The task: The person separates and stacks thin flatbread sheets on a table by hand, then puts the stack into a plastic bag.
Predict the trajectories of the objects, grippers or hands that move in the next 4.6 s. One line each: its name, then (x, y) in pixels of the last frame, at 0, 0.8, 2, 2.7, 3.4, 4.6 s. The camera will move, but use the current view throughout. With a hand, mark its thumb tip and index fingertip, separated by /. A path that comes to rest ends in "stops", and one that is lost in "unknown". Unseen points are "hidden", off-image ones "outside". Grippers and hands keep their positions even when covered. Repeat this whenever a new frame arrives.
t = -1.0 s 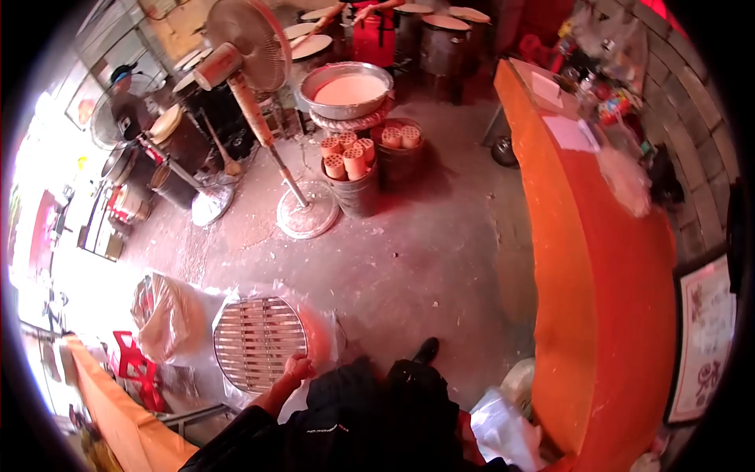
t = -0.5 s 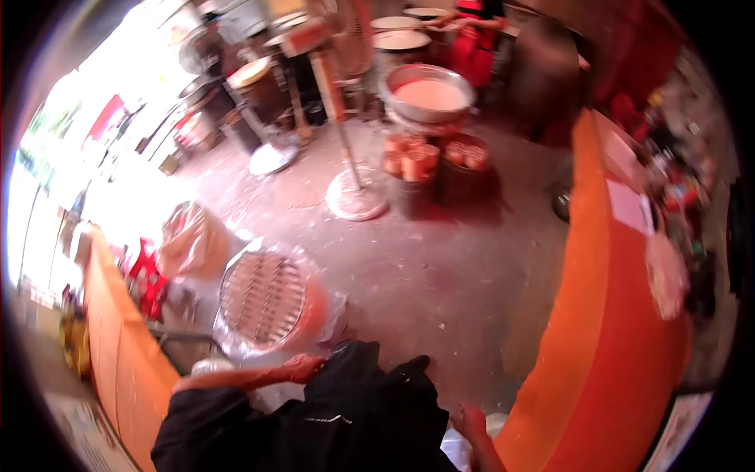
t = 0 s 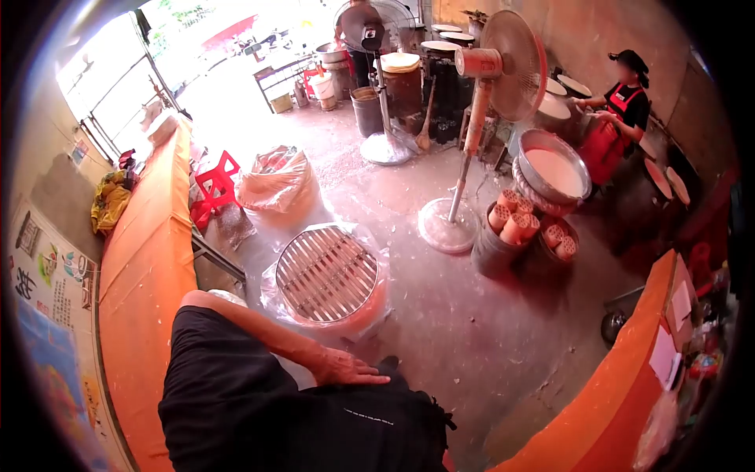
left hand: (328, 388)/(388, 379) (334, 369)/(375, 372) (315, 368)/(355, 362) (317, 366)/(353, 359) (313, 371)/(350, 365) (338, 364)/(365, 375)
right hand: (424, 428)/(435, 412) (400, 388)/(409, 369) (387, 380)/(392, 360) (387, 384)/(391, 362) (402, 411)/(405, 389) (395, 461)/(410, 434)

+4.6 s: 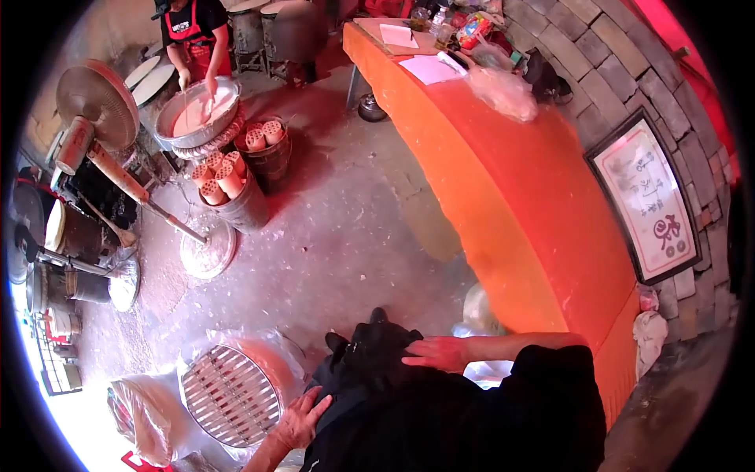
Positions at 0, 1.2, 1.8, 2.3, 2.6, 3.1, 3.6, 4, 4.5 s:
left hand: (317, 420)/(330, 398) (316, 413)/(328, 391) (315, 406)/(326, 387) (323, 406)/(331, 383) (320, 403)/(335, 383) (327, 404)/(340, 383) (327, 404)/(338, 382) (327, 403)/(341, 380) (327, 414)/(341, 385)
right hand: (435, 370)/(403, 359) (438, 369)/(403, 353) (448, 375)/(404, 354) (449, 384)/(413, 359) (452, 379)/(414, 355) (452, 379)/(420, 353) (454, 383)/(425, 355) (453, 381)/(426, 357) (434, 361)/(417, 352)

